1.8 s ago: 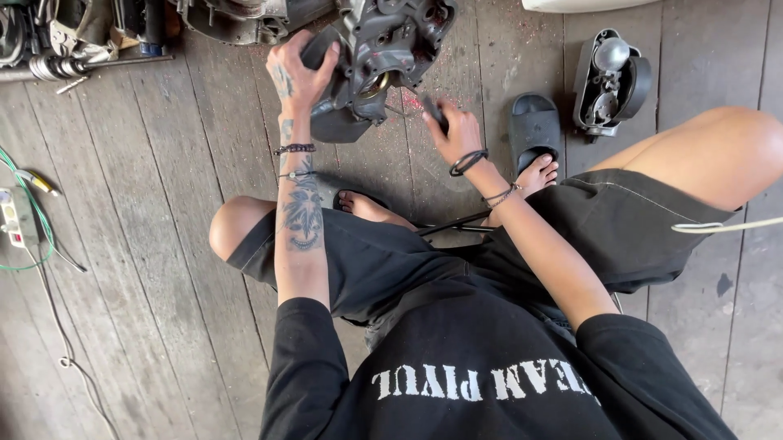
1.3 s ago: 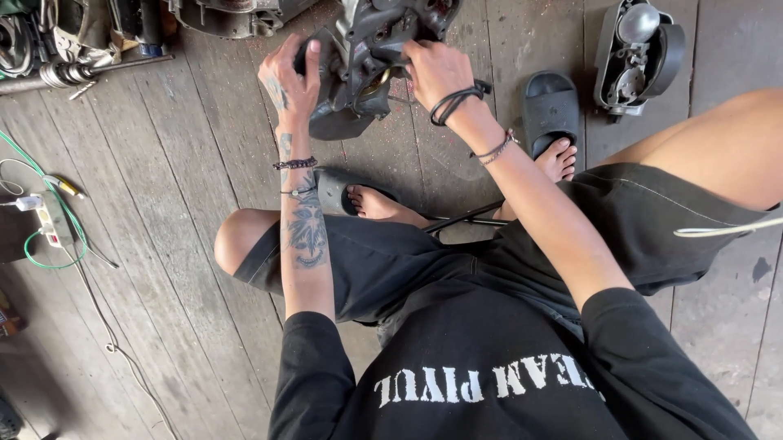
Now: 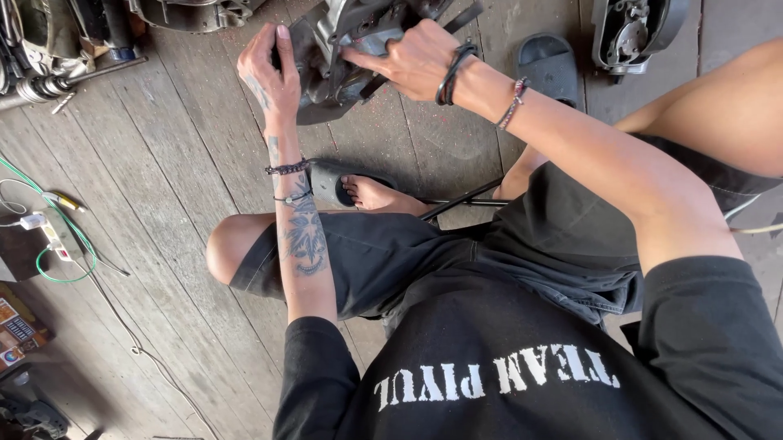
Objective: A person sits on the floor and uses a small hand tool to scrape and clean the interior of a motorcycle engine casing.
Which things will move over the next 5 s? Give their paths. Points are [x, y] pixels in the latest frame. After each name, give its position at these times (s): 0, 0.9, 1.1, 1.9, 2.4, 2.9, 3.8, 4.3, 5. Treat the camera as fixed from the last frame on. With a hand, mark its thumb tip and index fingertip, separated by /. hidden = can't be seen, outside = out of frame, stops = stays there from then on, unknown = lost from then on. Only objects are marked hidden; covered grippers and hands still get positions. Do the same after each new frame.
thin dark scraper tool: [428, 49] [428, 67] [427, 72] [458, 81] [457, 83] [457, 74] [461, 70] [459, 78] [465, 88]
left hand: [281, 29]/[287, 47] [290, 34]/[296, 48] [290, 34]/[297, 50] [295, 38]/[298, 48] [295, 38]/[299, 47] [297, 39]/[301, 48] [300, 36]/[304, 54] [299, 35]/[302, 55] [293, 39]/[298, 49]
right hand: [392, 59]/[351, 50] [397, 90]/[373, 41] [398, 96]/[375, 44] [430, 83]/[432, 43] [431, 92]/[421, 54] [433, 89]/[421, 48] [429, 95]/[421, 58] [430, 100]/[416, 65] [435, 102]/[434, 80]

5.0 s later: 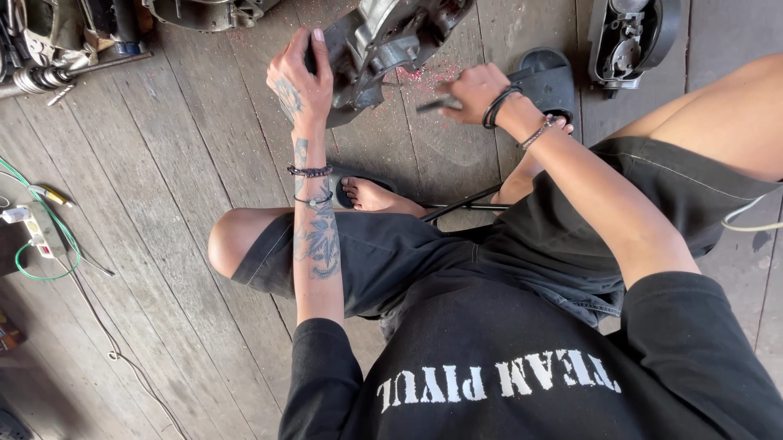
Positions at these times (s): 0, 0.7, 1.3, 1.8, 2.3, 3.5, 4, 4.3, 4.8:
grey metal engine casing half: [382, 43] [380, 42] [391, 36] stops
thin dark scraper tool: [472, 93] [500, 48] [495, 56] [496, 54] [492, 60] [504, 56] [520, 25] [524, 19] [512, 36]
left hand: [313, 30]/[316, 41] [316, 30]/[318, 53] [321, 28]/[322, 57] [328, 30]/[330, 50] [328, 32]/[329, 57] [326, 32]/[325, 61] [328, 34]/[328, 64] stops
right hand: [442, 105]/[442, 83] [463, 58]/outside [459, 66]/[458, 12] [454, 58]/outside [454, 60]/[459, 16] [467, 64]/[466, 8] [493, 12]/[499, 17] [484, 23]/[492, 24] [481, 34]/[494, 16]

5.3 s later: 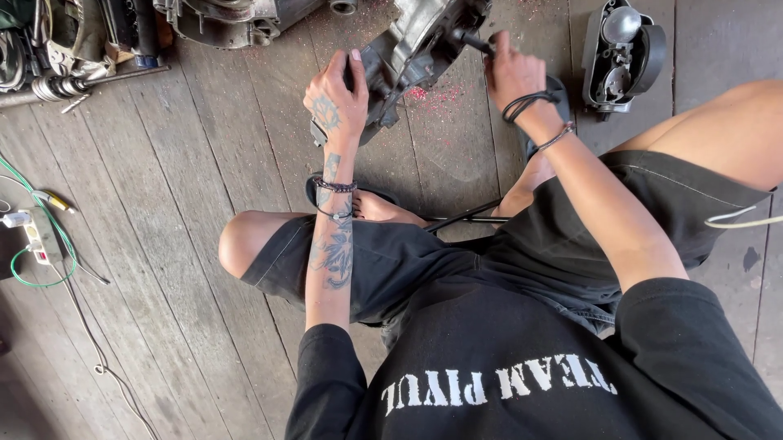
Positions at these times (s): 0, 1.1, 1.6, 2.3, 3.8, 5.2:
thin dark scraper tool: [509, 61] [470, 75] [459, 92] [463, 94] [403, 107] [469, 76]
right hand: [490, 59]/[500, 43] [464, 76]/[467, 67] [454, 88]/[456, 87] [462, 86]/[458, 82] [405, 116]/[410, 105] [460, 67]/[460, 68]

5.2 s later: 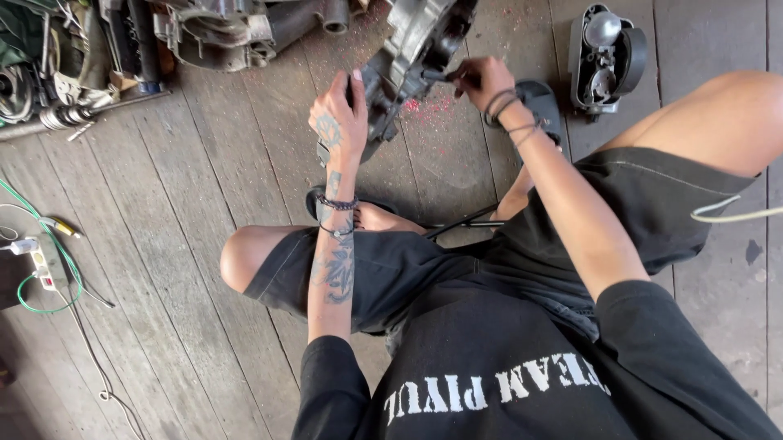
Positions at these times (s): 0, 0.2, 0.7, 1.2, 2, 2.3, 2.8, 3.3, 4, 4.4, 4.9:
grey metal engine casing half: [401, 65] [402, 61] [401, 59] [399, 57] [394, 58] [399, 54] [396, 53] [402, 54] [382, 61] [382, 70] [379, 57]
thin dark scraper tool: [462, 81] [456, 82] [446, 81] [450, 90] [423, 89] [408, 123] [421, 123] [441, 115] [427, 98] [420, 91] [423, 62]
left hand: [352, 69]/[348, 95] [355, 69]/[348, 95] [349, 68]/[345, 96] [350, 68]/[347, 97] [341, 67]/[343, 89] [348, 64]/[347, 91] [345, 63]/[346, 92] [348, 64]/[349, 91] [326, 70]/[330, 95] [326, 75]/[333, 92] [328, 72]/[329, 97]
right hand: [454, 73]/[454, 73] [432, 83]/[435, 82] [419, 81]/[420, 76] [439, 90]/[440, 84] [419, 74]/[425, 77] [411, 76]/[417, 83] [412, 84]/[411, 93] [423, 86]/[425, 95] [402, 84]/[404, 90] [402, 70]/[408, 71] [405, 45]/[407, 53]

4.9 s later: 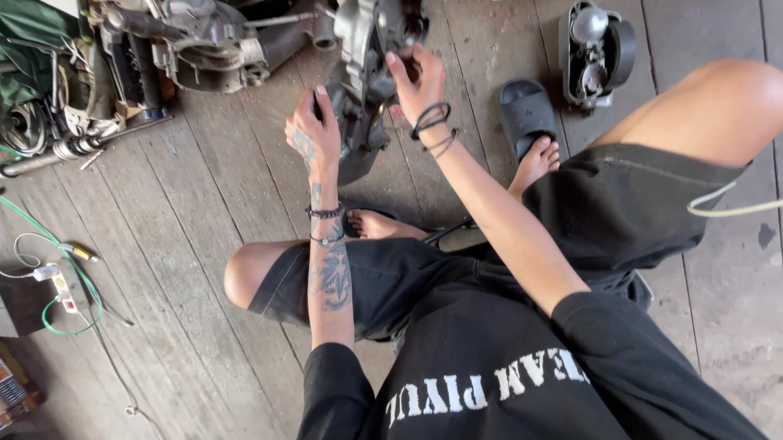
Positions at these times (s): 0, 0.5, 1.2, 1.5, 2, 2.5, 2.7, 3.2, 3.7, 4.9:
grey metal engine casing half: [367, 76] [381, 79] [380, 81] [383, 82] [391, 76] [398, 81] [391, 78] [379, 88] stops
thin dark scraper tool: [410, 76] [461, 67] [463, 58] [482, 81] [453, 96] [453, 120] [448, 129] [427, 139] [433, 118] [426, 147]
left hand: [319, 94]/[322, 118] [329, 95]/[330, 119] [335, 95]/[337, 116] [334, 92]/[337, 114] [343, 92]/[341, 118] [346, 93]/[341, 117] [343, 90]/[339, 115] [327, 91]/[332, 118] [321, 92]/[323, 121] [328, 90]/[332, 120]
right hand: [390, 62]/[394, 69] [430, 45]/[440, 46] [423, 50]/[432, 40] [456, 74]/[456, 70] [445, 102]/[439, 99] [450, 116]/[446, 114] [447, 130]/[443, 127] [419, 146]/[415, 136] [416, 119]/[412, 115] [403, 147]/[400, 123]

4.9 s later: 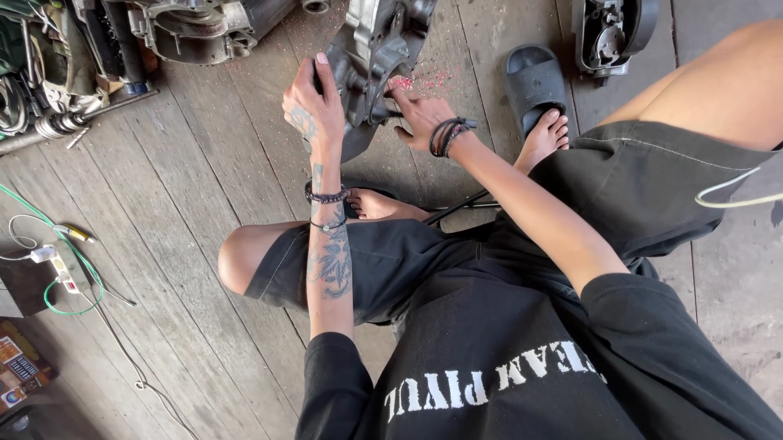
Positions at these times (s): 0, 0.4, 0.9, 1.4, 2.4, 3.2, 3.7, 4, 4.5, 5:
thin dark scraper tool: [426, 120] [429, 104] [413, 105] [390, 92] [433, 97] [419, 120] [423, 116] [430, 121] [387, 134] [400, 145]
left hand: [317, 56]/[323, 91] [320, 56]/[325, 88] [319, 57]/[325, 89] [318, 56]/[324, 87] [315, 60]/[319, 90] [317, 59]/[323, 90] [315, 55]/[321, 88] [313, 54]/[316, 88] [330, 56]/[331, 62] [327, 65]/[335, 65]
right hand: [400, 120]/[397, 93] [404, 110]/[390, 84] [395, 116]/[402, 108] [400, 96]/[399, 62] [399, 116]/[389, 74] [396, 143]/[374, 98] [393, 132]/[384, 74] [403, 133]/[410, 114] [380, 131]/[383, 125] [387, 147]/[387, 144]

